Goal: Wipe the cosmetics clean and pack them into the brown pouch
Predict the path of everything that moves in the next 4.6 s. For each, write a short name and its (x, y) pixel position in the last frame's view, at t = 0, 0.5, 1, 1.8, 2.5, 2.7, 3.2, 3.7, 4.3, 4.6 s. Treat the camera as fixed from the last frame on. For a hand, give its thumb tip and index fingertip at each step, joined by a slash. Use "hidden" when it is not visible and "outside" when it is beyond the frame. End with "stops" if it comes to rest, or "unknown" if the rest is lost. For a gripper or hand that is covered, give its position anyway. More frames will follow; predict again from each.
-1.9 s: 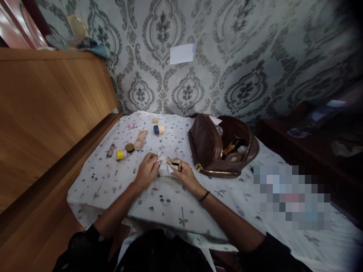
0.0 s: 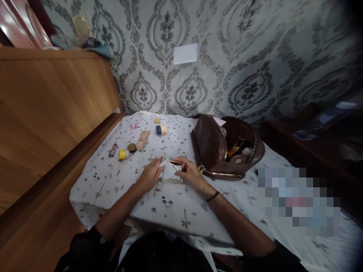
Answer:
white wipe: (167, 170) (169, 172) (162, 166) (166, 165) (166, 175) (158, 166) (154, 165) (162, 159) (174, 169) (173, 174)
gold and black compact: (177, 166) (178, 160) (173, 160) (173, 163) (168, 163) (169, 159) (166, 167) (167, 167) (173, 172) (168, 164)
left hand: (163, 167)/(167, 160) (167, 167)/(169, 163) (158, 160)/(161, 162) (159, 165)/(163, 151) (163, 176)/(168, 178) (154, 167)/(158, 167) (156, 166)/(158, 163) (160, 157)/(165, 158) (170, 166)/(177, 169) (172, 174)/(176, 179)
right hand: (173, 173)/(173, 163) (179, 160)/(179, 154) (173, 167)/(177, 166) (169, 171)/(170, 164) (168, 168)/(173, 169) (173, 166)/(172, 162) (168, 176)/(167, 160) (166, 178)/(171, 154) (167, 177)/(180, 149) (167, 177)/(178, 150)

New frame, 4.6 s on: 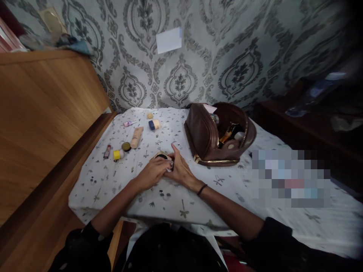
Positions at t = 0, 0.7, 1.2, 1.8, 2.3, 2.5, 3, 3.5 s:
white wipe: (168, 168) (158, 164) (165, 157) (152, 167) (151, 161) (159, 157) (160, 149) hidden
gold and black compact: (163, 159) (163, 162) (165, 164) (162, 163) (165, 157) (173, 150) (241, 95) (227, 105)
left hand: (167, 168)/(172, 173) (153, 171)/(161, 168) (161, 157)/(167, 158) (151, 166)/(153, 164) (156, 154)/(154, 148) (164, 147)/(162, 140) (167, 145)/(167, 142) unknown
right hand: (163, 172)/(172, 143) (163, 172)/(168, 146) (163, 172)/(169, 145) (161, 173)/(162, 154) (164, 170)/(164, 156) (175, 162)/(168, 149) (252, 100)/(253, 83) (235, 107)/(224, 102)

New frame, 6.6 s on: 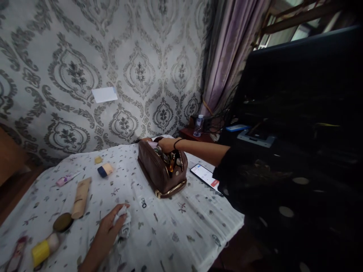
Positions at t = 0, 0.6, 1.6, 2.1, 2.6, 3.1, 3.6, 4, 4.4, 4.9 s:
white wipe: (124, 222) (123, 220) (120, 215) (98, 164) (110, 168) (114, 204) (115, 218) (110, 209) (109, 218) (105, 214)
cream jar with blue lid: (105, 170) (105, 170) (105, 170) (105, 170) (112, 186) (122, 209) (123, 207) (123, 206) (124, 203) (118, 227)
left hand: (127, 213)/(129, 206) (126, 213)/(129, 206) (120, 210)/(126, 202) (105, 171)/(106, 160) (110, 171)/(108, 165) (123, 199)/(118, 193) (123, 211)/(117, 206) (124, 216)/(110, 193) (110, 218)/(114, 205) (110, 209)/(117, 199)
right hand: (157, 153)/(156, 147) (173, 156)/(171, 157) (150, 194)/(139, 193) (123, 215)/(116, 215) (126, 215)/(118, 209) (116, 230)/(120, 189) (123, 224)/(112, 199) (122, 217)/(121, 202) (120, 214)/(124, 199) (118, 236)/(110, 218)

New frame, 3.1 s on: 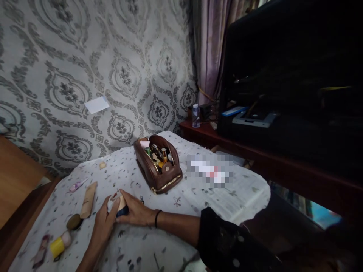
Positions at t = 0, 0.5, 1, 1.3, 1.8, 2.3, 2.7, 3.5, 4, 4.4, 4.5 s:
white wipe: (112, 202) (114, 215) (110, 208) (110, 215) (104, 212) (108, 214) (113, 209) (98, 210) (101, 211) (105, 223) (106, 220)
cream jar with blue lid: (121, 206) (122, 205) (123, 204) (124, 201) (117, 222) (119, 202) (122, 200) (113, 214) (116, 225) (116, 213) (118, 207)
left hand: (119, 198)/(117, 193) (120, 209)/(117, 204) (122, 213)/(111, 193) (111, 215)/(114, 203) (107, 207)/(115, 198) (102, 204)/(110, 193) (115, 210)/(107, 194) (98, 205)/(105, 200) (102, 206)/(106, 202) (97, 205)/(116, 199) (99, 206)/(115, 197)
right hand: (115, 225)/(118, 189) (121, 220)/(108, 199) (122, 214)/(121, 200) (119, 211)/(123, 198) (117, 230)/(109, 215) (114, 214)/(119, 198) (120, 210)/(120, 195) (111, 223)/(119, 213) (107, 244)/(111, 206) (111, 219)/(117, 208) (114, 204)/(113, 208)

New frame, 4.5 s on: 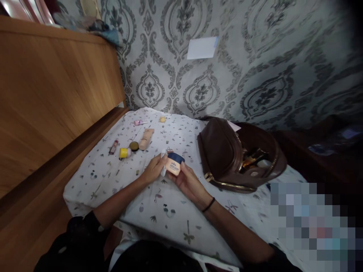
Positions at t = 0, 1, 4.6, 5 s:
white wipe: (163, 165) hidden (167, 172) (169, 172)
cream jar with blue lid: (175, 164) (169, 174) hidden (232, 124)
left hand: (167, 153)/(174, 154) (172, 159)/(178, 162) (172, 158)/(169, 167) (174, 159)/(172, 168)
right hand: (179, 162)/(170, 161) (168, 170)/(173, 181) (226, 123)/(229, 119) (246, 112)/(242, 115)

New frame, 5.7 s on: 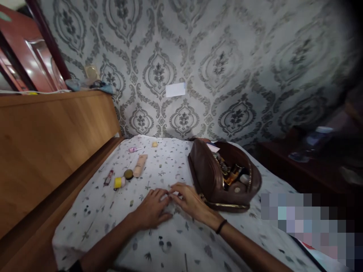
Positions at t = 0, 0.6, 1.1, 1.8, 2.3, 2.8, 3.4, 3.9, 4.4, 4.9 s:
white wipe: (168, 199) (155, 174) (162, 170) (170, 165) (168, 195) (167, 192) (170, 186) (170, 187) stops
small pale yellow jar: (155, 144) (155, 144) (159, 153) (166, 171) (171, 196) (168, 199) (172, 196) (176, 191) (177, 192) (177, 194)
left hand: (170, 214)/(173, 199) (158, 171)/(155, 173) (155, 147)/(158, 138) (176, 158)/(171, 164) (177, 180)/(171, 189) (172, 179)/(171, 182) (176, 185)/(174, 180) (179, 185)/(182, 190) (177, 186)/(177, 186) (175, 188)/(176, 184)
right hand: (172, 193)/(168, 192) (169, 194)/(166, 195) (171, 197)/(166, 195) (173, 196)/(173, 180) (169, 202)/(172, 183) (164, 207)/(168, 195) (169, 200)/(170, 191) (175, 196)/(172, 185) (174, 193)/(173, 186) (175, 196)/(171, 189)

